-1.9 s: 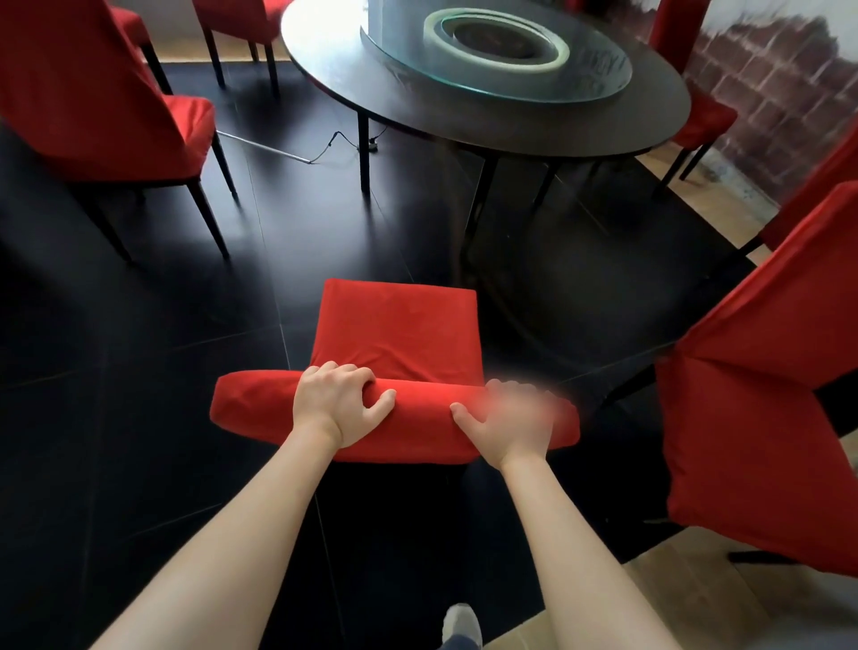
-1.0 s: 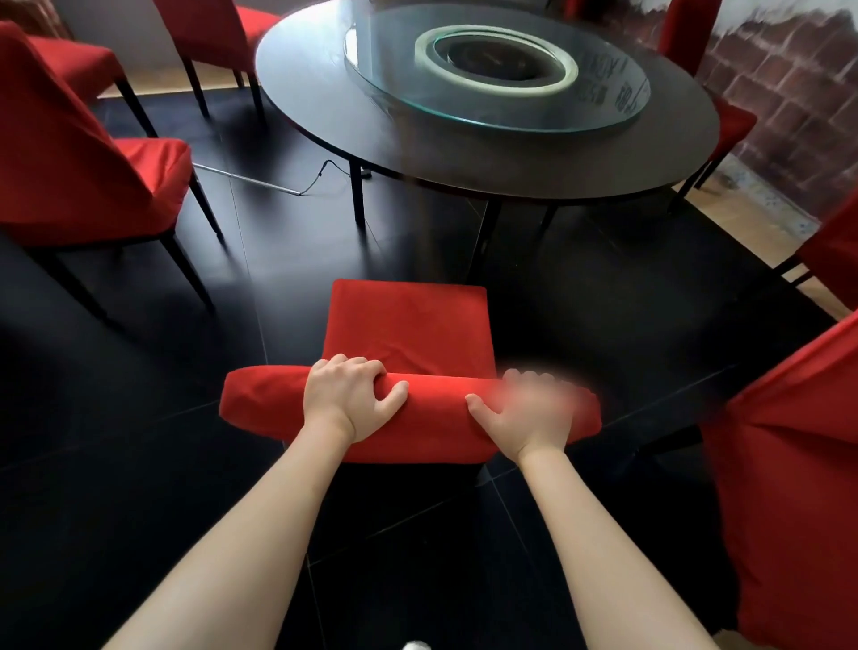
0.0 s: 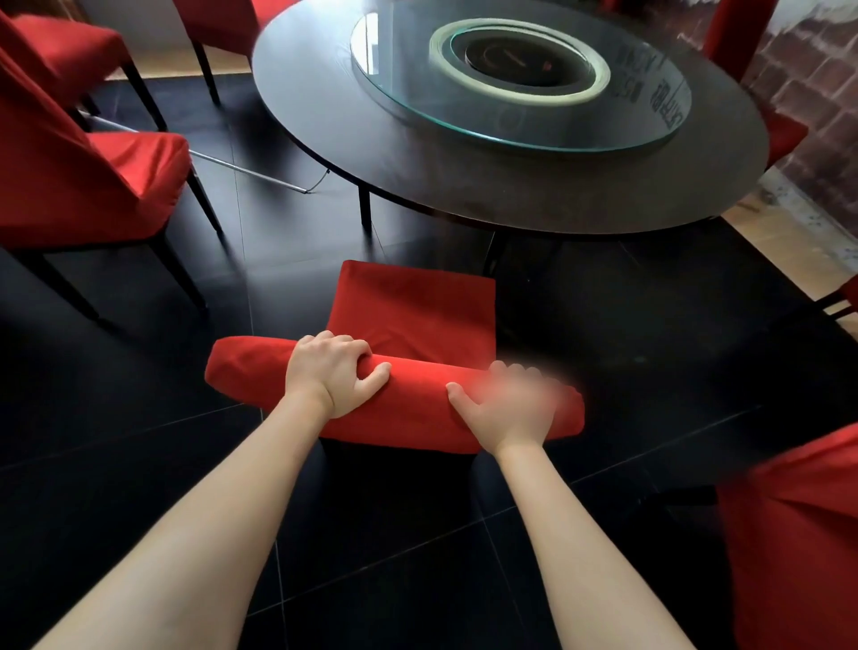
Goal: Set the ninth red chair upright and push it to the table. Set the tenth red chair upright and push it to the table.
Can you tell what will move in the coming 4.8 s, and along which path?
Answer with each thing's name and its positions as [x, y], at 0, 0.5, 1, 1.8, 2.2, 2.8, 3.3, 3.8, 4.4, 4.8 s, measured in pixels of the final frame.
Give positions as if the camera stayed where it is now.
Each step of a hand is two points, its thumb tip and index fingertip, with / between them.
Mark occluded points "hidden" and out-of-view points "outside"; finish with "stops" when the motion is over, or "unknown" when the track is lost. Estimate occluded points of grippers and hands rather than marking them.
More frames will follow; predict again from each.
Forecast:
red covered dining chair: [406, 359] [407, 354] [407, 357] [389, 319] stops
red covered dining chair: [78, 172] [78, 172] [78, 172] [78, 172] [78, 172] [78, 172] [77, 177] [102, 183] [99, 190] [105, 201]
left hand: [386, 360]/[364, 361] [384, 353]/[362, 354] [286, 362]/[263, 333] outside outside outside outside outside outside outside
right hand: [450, 379]/[494, 393] [450, 372]/[492, 385] [424, 379]/[463, 355] outside outside outside outside outside outside outside

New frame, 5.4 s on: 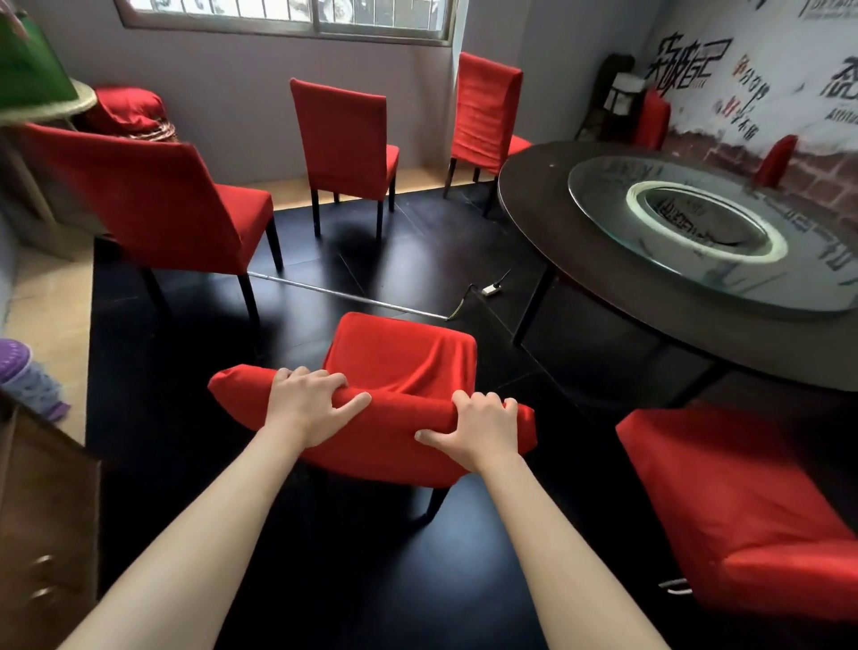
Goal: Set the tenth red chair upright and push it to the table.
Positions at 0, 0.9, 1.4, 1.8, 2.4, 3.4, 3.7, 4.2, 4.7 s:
red covered dining chair: [391, 402] [372, 439] [387, 461] [423, 481] [463, 451] [507, 381] [513, 370] stops
left hand: [367, 394]/[344, 389] [313, 432]/[304, 410] [333, 439]/[325, 415] [393, 452]/[380, 427] [448, 417]/[429, 401] [506, 342]/[484, 339] [511, 334]/[489, 332] [503, 331]/[476, 333] [464, 320]/[450, 288]
right hand: [413, 431]/[455, 412] [346, 494]/[408, 491] [357, 514]/[420, 524] [422, 530]/[486, 535] [480, 486]/[539, 485] [534, 397]/[579, 402] [539, 388]/[582, 393] [533, 388]/[575, 388] [504, 375]/[535, 343]

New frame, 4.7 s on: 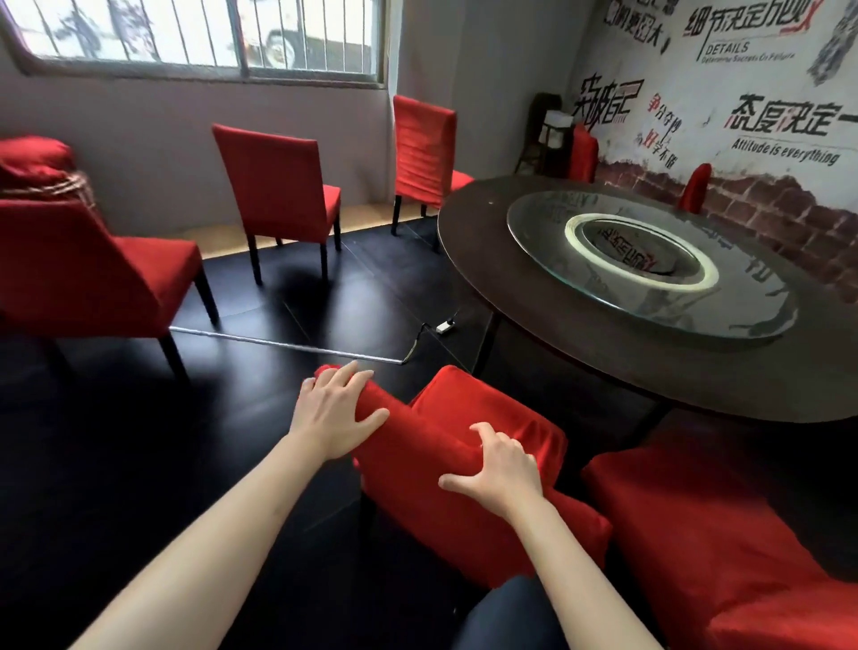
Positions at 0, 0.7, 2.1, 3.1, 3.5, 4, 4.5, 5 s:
red covered dining chair: [456, 462] [451, 421] stops
left hand: [385, 409]/[371, 368] [101, 340]/[81, 315] outside outside outside outside stops
right hand: [436, 476]/[472, 425] [200, 355]/[232, 303] outside/[17, 199] [16, 218]/[53, 197] [16, 228]/[56, 219] outside/[31, 231] stops

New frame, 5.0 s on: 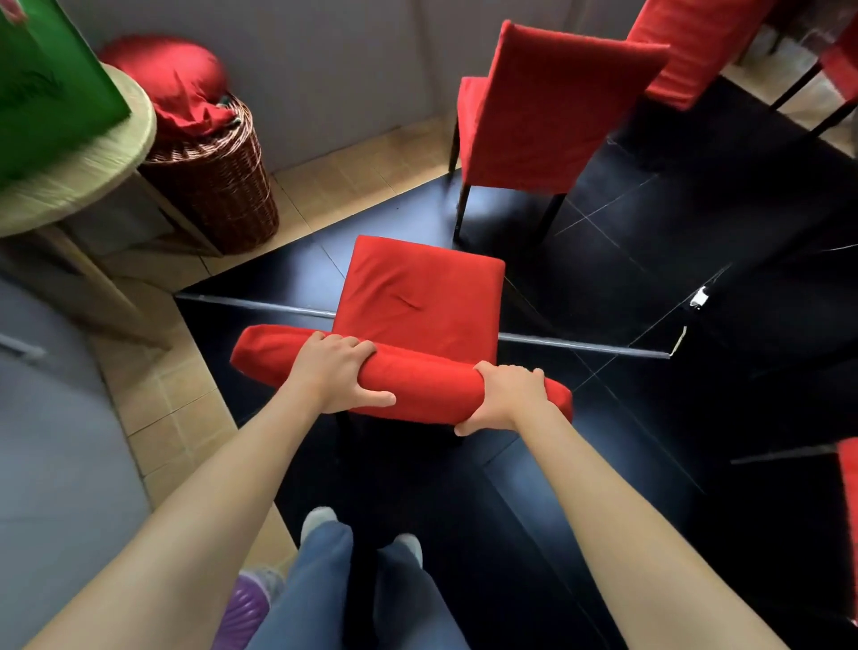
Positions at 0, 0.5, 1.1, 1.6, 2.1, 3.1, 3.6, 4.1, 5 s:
red covered dining chair: [413, 342] [400, 356] [398, 376] [385, 377] [357, 413] [398, 407] [488, 374] [545, 364] [542, 381]
left hand: [397, 395]/[372, 350] [380, 419]/[367, 370] [362, 431]/[362, 376] [353, 434]/[360, 382] [300, 458]/[334, 402] [337, 434]/[374, 385] [439, 395]/[462, 355] [512, 387]/[524, 349] [533, 361]/[519, 343]
right hand: [453, 431]/[475, 383] [439, 457]/[469, 412] [412, 482]/[458, 439] [396, 482]/[453, 447] [323, 526]/[399, 512] [350, 505]/[425, 510] [448, 460]/[517, 465] [522, 450]/[583, 451] [519, 449]/[581, 453]

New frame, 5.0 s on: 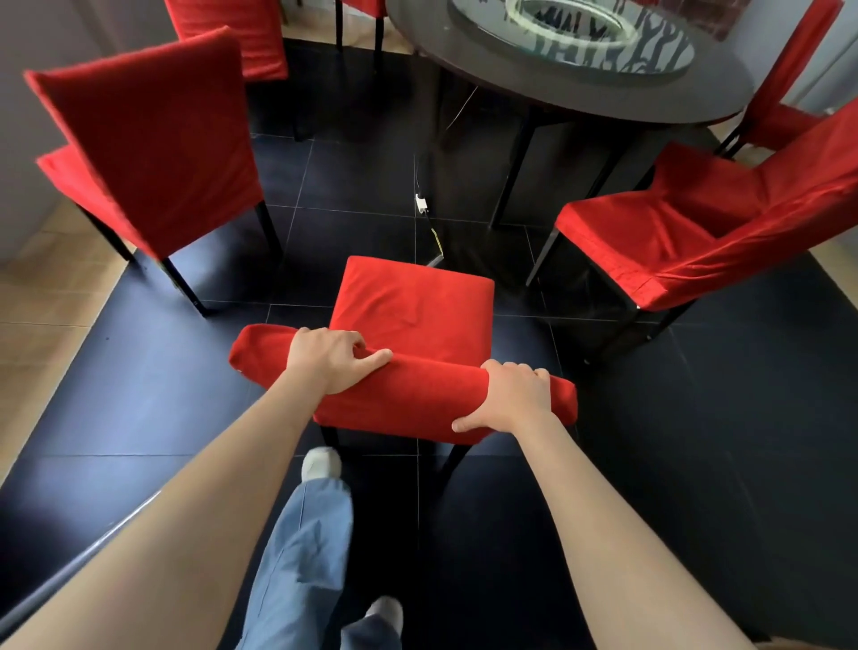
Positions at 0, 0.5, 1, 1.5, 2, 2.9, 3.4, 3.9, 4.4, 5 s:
red covered dining chair: [409, 355] [406, 376] [416, 341] [424, 297] [437, 292] [438, 321] [446, 294] [448, 233] [449, 195] [457, 162]
left hand: [391, 350]/[363, 346] [380, 391]/[349, 390] [372, 327]/[341, 338] [386, 283]/[358, 290] [411, 284]/[386, 288] [415, 336]/[388, 312] [421, 291]/[380, 285] [432, 224]/[399, 224] [436, 187]/[410, 190] [452, 155]/[428, 162]
right hand: [447, 420]/[481, 374] [440, 464]/[476, 407] [414, 410]/[454, 370] [426, 351]/[463, 324] [454, 342]/[487, 319] [464, 376]/[503, 353] [469, 329]/[510, 317] [473, 260]/[511, 252] [471, 230]/[507, 222] [485, 190]/[512, 184]

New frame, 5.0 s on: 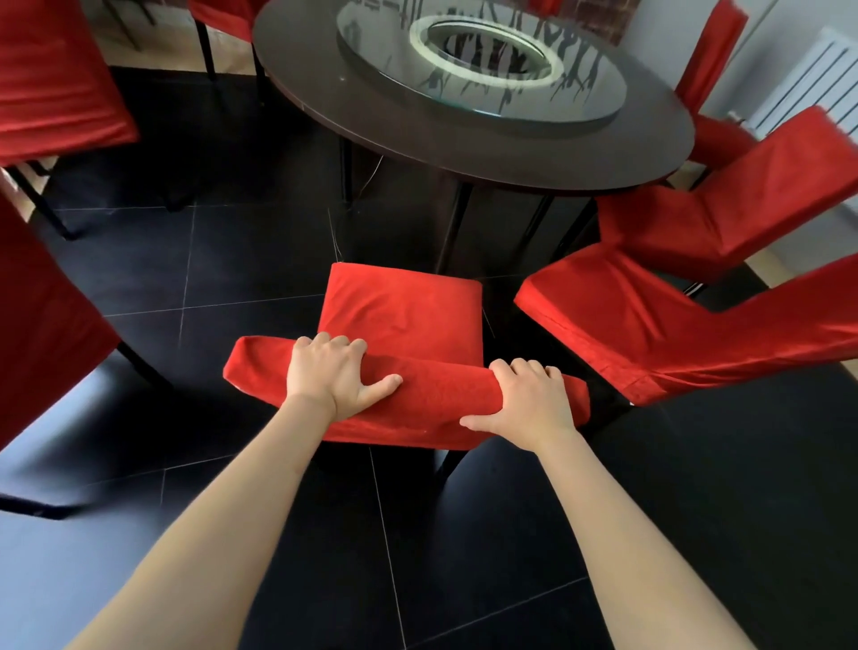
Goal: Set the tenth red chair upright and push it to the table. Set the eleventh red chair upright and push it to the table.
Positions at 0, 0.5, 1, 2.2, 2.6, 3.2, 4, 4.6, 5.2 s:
red covered dining chair: [405, 359] [409, 350] [411, 355] [133, 246] stops
red covered dining chair: [37, 328] [37, 328] [37, 328] [37, 328] outside outside outside outside outside
left hand: [398, 372]/[357, 355] [403, 359]/[361, 344] [358, 358]/[316, 325] outside outside outside outside outside outside
right hand: [461, 414]/[493, 368] [460, 402]/[489, 351] [449, 400]/[470, 337] outside outside outside outside outside outside

